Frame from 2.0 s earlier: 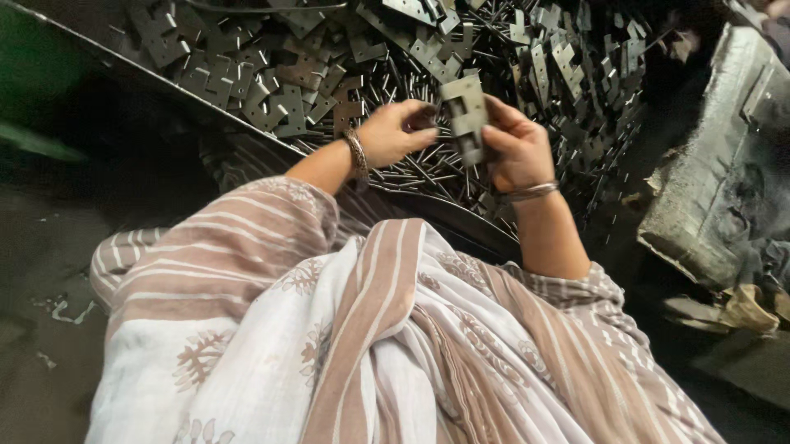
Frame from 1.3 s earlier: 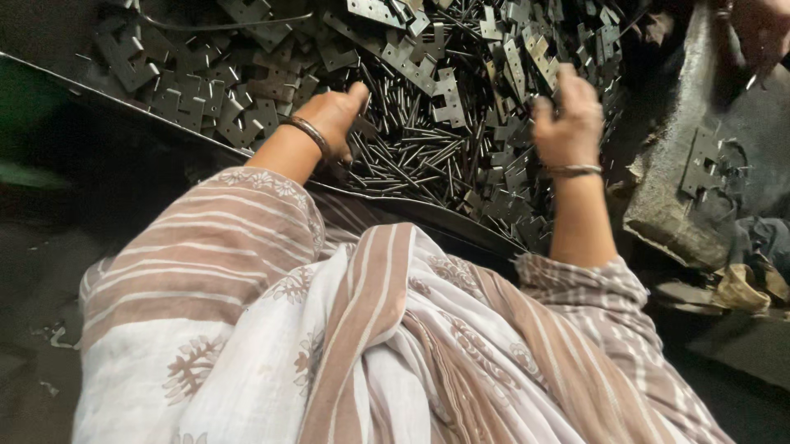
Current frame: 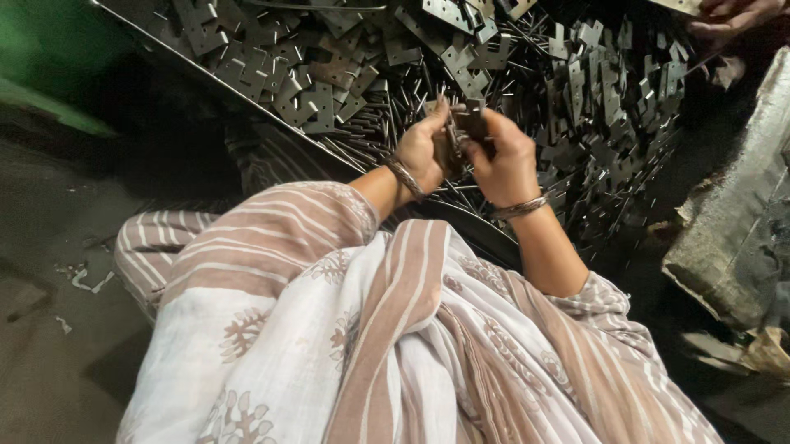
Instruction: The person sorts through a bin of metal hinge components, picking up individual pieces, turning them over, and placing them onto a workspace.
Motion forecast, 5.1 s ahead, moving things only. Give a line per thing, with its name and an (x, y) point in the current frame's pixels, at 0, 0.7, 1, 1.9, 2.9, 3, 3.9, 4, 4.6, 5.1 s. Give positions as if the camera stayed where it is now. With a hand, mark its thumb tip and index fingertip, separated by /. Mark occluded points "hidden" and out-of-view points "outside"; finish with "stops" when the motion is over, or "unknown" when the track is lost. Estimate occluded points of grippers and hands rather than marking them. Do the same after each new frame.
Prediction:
notched metal hinge leaf: (444, 133) (565, 134) (615, 156) (756, 217) hidden hidden hidden hidden hidden hidden
notched metal hinge leaf: (469, 121) (576, 139) (627, 161) (771, 223) hidden hidden hidden hidden hidden hidden
notched metal hinge leaf: hidden hidden hidden (431, 124) (393, 68) (388, 87) hidden hidden (767, 223) hidden
notched metal hinge leaf: hidden hidden hidden (550, 138) (535, 163) (539, 151) hidden hidden (782, 230) hidden
notched metal hinge leaf: hidden hidden hidden hidden hidden hidden hidden hidden (422, 41) (381, 46)
notched metal hinge leaf: hidden hidden hidden hidden hidden hidden hidden hidden (486, 79) (549, 142)
left hand: (438, 94)/(461, 106) (354, 130)/(332, 113) (314, 109)/(303, 98) (422, 129)/(420, 125) (370, 41)/(390, 46) (386, 60)/(398, 60) (353, 140)/(328, 82) (355, 139)/(326, 76) (399, 65)/(406, 43) (402, 55)/(406, 6)
right hand: (467, 146)/(477, 114) (582, 150)/(590, 115) outside (543, 143)/(549, 132) (529, 160)/(527, 141) (533, 160)/(549, 126) (752, 201)/outside (728, 213)/(779, 175) (481, 117)/(501, 80) (540, 151)/(544, 139)

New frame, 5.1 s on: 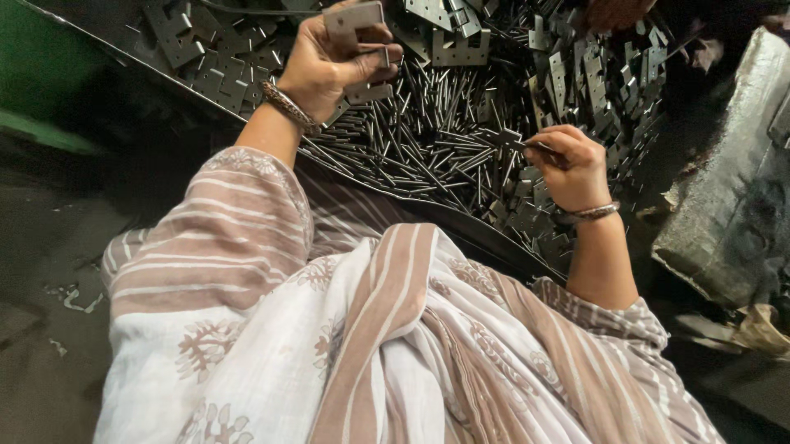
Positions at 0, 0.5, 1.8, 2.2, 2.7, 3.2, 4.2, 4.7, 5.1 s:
bent U-shaped metal rod: (259, 11) (259, 11) (259, 11) (259, 11) outside outside outside (578, 27) outside
notched metal hinge leaf: (362, 52) (390, 134) hidden (724, 249) (724, 249) (724, 249) hidden hidden hidden
notched metal hinge leaf: (533, 147) (517, 190) hidden (736, 253) (736, 253) (736, 253) hidden hidden hidden
left hand: (382, 62)/(384, 13) (382, 141)/(385, 135) (403, 102)/(406, 92) (323, 51)/(312, 15) (339, 75)/(344, 50) (411, 108)/(391, 21) (405, 125)/(403, 90) (386, 113)/(379, 94) (385, 114)/(375, 97)
right hand: (526, 152)/(530, 140) (525, 193)/(512, 175) (754, 254)/(785, 242) (572, 136)/(578, 108) (395, 69)/(389, 37) (439, 67)/(417, 41) (500, 148)/(498, 136) (493, 125)/(508, 121) (443, 139)/(473, 91)

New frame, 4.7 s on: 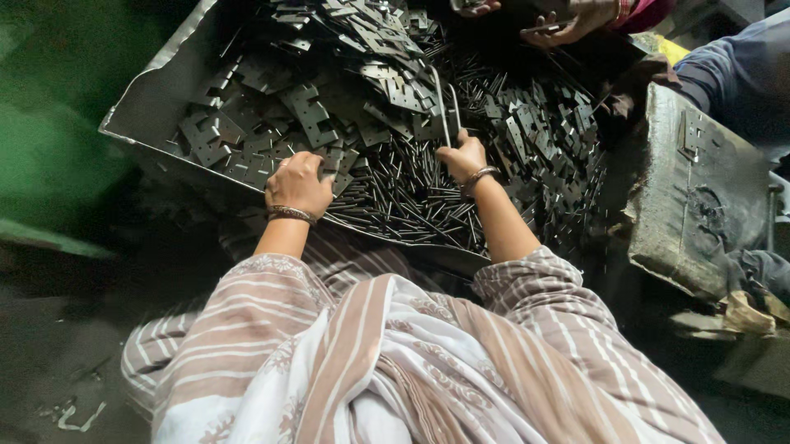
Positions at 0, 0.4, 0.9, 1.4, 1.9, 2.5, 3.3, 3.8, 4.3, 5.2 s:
bent U-shaped metal rod: (447, 109) (359, 135) (436, 108) (432, 173) (427, 160) (385, 161) (445, 206) outside (330, 27) outside
left hand: (331, 179)/(320, 164) (330, 181)/(317, 167) (334, 183)/(319, 170) (334, 186)/(317, 173) (321, 185)/(304, 176) (301, 183)/(297, 174) (293, 177)/(286, 155) (291, 155)/(287, 145) (297, 150)/(272, 116) (301, 129)/(257, 94)
right hand: (438, 155)/(453, 146) (392, 187)/(407, 135) (441, 148)/(466, 113) (476, 206)/(469, 159) (475, 203)/(476, 140) (448, 171)/(429, 125) (521, 240)/(510, 167) (377, 23)/(393, 32) (383, 77)/(384, 57) (373, 46)/(401, 41)

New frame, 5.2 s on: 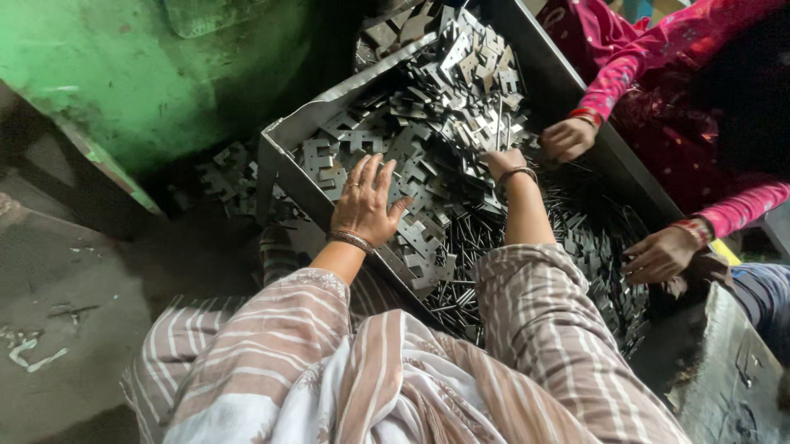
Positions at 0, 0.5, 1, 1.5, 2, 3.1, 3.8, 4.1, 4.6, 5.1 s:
bent U-shaped metal rod: (504, 127) (455, 215) (509, 239) (433, 199) (370, 183) (380, 190) stops
notched metal hinge leaf: hidden hidden hidden hidden hidden (505, 233) (446, 222) (511, 301) (586, 286) (728, 330)
notched metal hinge leaf: hidden hidden hidden hidden hidden (584, 322) (596, 307) (588, 346) (603, 293) (731, 335)
steel hinge pin: hidden hidden hidden hidden hidden hidden (423, 233) (476, 297) hidden hidden
left hand: (409, 199)/(390, 159) (405, 199)/(386, 161) (408, 192)/(381, 155) (407, 189)/(397, 171) (427, 253)/(428, 243) (471, 249)/(486, 228) (431, 196)/(438, 203) (480, 273)/(499, 274) (535, 285)/(531, 263) (460, 283)/(461, 276)
right hand: (480, 156)/(500, 161) (458, 263)/(479, 226) (510, 301)/(532, 243) (439, 226)/(466, 184) (545, 333)/(558, 300) (557, 323)/(559, 305) (560, 319)/(561, 299) (548, 333)/(549, 317) (556, 297)/(565, 266) (711, 345)/(730, 322)

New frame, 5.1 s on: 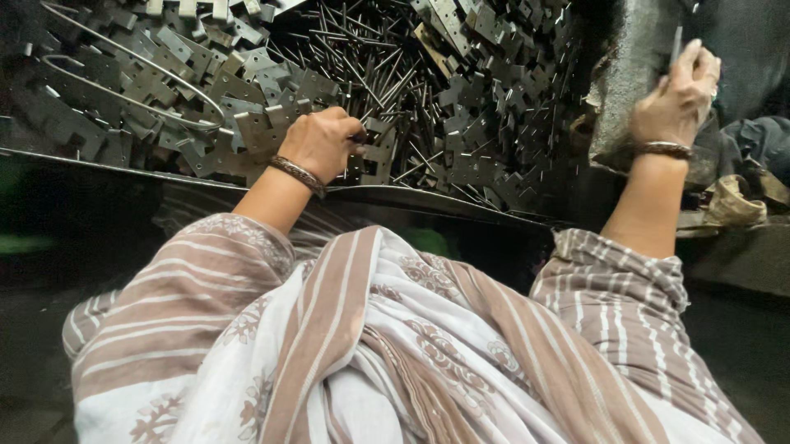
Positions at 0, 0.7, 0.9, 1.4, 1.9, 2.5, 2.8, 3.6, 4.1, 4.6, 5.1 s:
notched metal hinge leaf: (675, 52) (687, 77) stops
notched metal hinge leaf: (680, 57) (699, 81) stops
notched metal hinge leaf: (368, 138) (292, 86) (354, 132) (313, 129) (525, 90) (722, 82) stops
notched metal hinge leaf: hidden (478, 131) (465, 144) (437, 105) (546, 91) (733, 86) stops
notched metal hinge leaf: hidden hidden hidden hidden hidden (406, 123) (263, 61) (365, 139) (275, 79) (366, 139) (564, 62)
notched metal hinge leaf: hidden hidden hidden hidden hidden hidden (479, 139) (485, 121) (470, 133) (385, 140) (552, 69)
left hand: (361, 142)/(359, 134) (348, 111)/(343, 82) (360, 144)/(353, 130) (347, 112)/(354, 94) (366, 161)/(367, 119) (361, 122)/(364, 116) (232, 20)/(246, 19) (363, 140)/(360, 136) (283, 69)/(292, 72) (351, 101)/(397, 108) (354, 140)/(340, 91)
right hand: (674, 80)/(693, 39) (486, 144)/(493, 123) (481, 149)/(478, 125) (452, 126)/(457, 90) (539, 120)/(534, 89) (533, 115)/(541, 92) (489, 171)/(490, 146) (503, 110)/(505, 111) (483, 133)/(487, 114) (417, 175)/(399, 158) (544, 109)/(534, 81)

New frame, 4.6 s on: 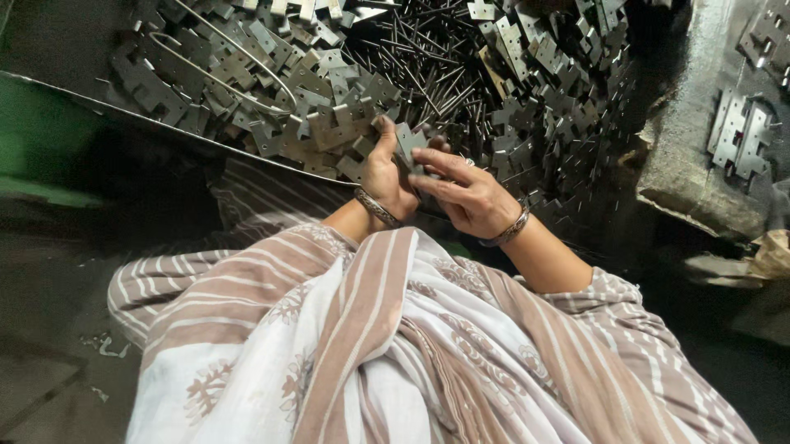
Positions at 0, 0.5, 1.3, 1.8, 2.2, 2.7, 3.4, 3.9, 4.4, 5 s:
notched metal hinge leaf: (402, 150) (592, 89) (780, 134) (780, 134) (780, 134) (780, 134) (780, 134) hidden hidden hidden
notched metal hinge leaf: (417, 153) (578, 96) (789, 135) (789, 135) (789, 135) (789, 135) (789, 135) hidden hidden hidden
notched metal hinge leaf: hidden hidden (306, 48) (399, 116) (380, 91) (318, 146) (559, 100) (629, 108) (708, 117) (708, 117)
notched metal hinge leaf: hidden hidden hidden (502, 108) (524, 131) (528, 106) (583, 99) (659, 112) (736, 126) (736, 126)
notched metal hinge leaf: hidden hidden hidden hidden hidden hidden hidden (380, 140) (307, 69) (390, 98)
left hand: (381, 114)/(424, 123) (380, 152)/(370, 104) (254, 36)/(271, 30) (385, 130)/(386, 115) (387, 92)/(383, 86) (347, 119)/(353, 104) (388, 159)/(393, 106) (382, 124)/(384, 117) (316, 57)/(316, 21) (386, 101)/(378, 99)
right hand: (439, 188)/(424, 171) (567, 133)/(558, 105) (612, 118)/(619, 90) (505, 137)/(502, 95) (522, 136)/(535, 123) (532, 129)/(542, 101) (562, 126)/(567, 100) (659, 113)/(693, 82) (502, 177)/(493, 150) (509, 193)/(497, 173)

